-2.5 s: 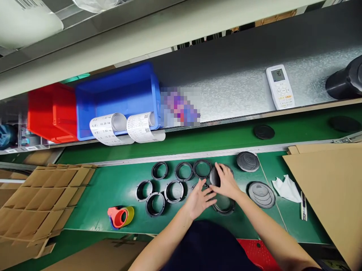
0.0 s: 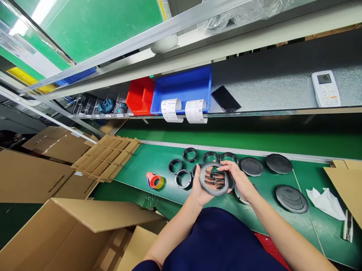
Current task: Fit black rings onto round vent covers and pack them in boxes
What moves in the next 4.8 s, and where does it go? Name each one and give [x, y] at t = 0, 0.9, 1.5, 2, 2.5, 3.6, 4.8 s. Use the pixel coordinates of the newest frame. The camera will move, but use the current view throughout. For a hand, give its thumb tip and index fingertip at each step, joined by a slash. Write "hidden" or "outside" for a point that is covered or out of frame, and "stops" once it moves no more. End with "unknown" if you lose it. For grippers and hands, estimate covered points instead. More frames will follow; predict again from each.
black round vent cover: [214, 179] [227, 160] [230, 159] stops
black round vent cover: [291, 199] [291, 199] [291, 199] [269, 180] [223, 182] [229, 191] [227, 197]
left hand: [199, 164]/[218, 163] [195, 169]/[202, 171] [211, 166]/[214, 165] [237, 172]/[237, 170] [210, 167]/[226, 170] [214, 174]/[235, 181] [222, 178]/[239, 188]
right hand: [231, 167]/[218, 170] [221, 163]/[226, 151] [259, 158]/[264, 155] [283, 179]/[280, 182] [233, 182]/[227, 176] [248, 194]/[233, 184] [223, 212]/[226, 186]

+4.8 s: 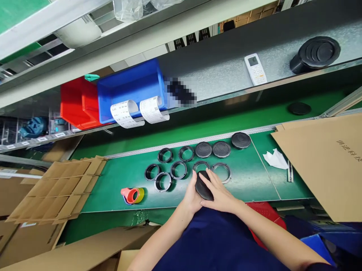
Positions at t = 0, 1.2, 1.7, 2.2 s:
black round vent cover: [203, 150] [208, 152] [161, 233] outside
black round vent cover: [204, 186] hidden hidden outside
black plastic ring: hidden [209, 154] [164, 236] outside
black plastic ring: [221, 173] hidden hidden outside
left hand: [194, 170]/[211, 174] [216, 153]/[210, 144] unknown

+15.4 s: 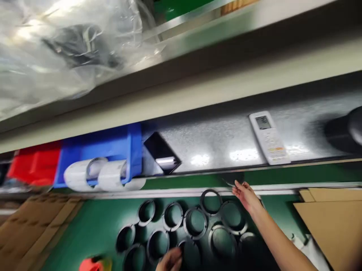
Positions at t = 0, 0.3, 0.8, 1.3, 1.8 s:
black round vent cover: [232, 180] [176, 244] outside outside outside
left hand: [186, 237]/[182, 231] [158, 240]/[171, 215] outside outside outside
right hand: [233, 179]/[240, 185] [181, 266]/[182, 265] outside outside outside

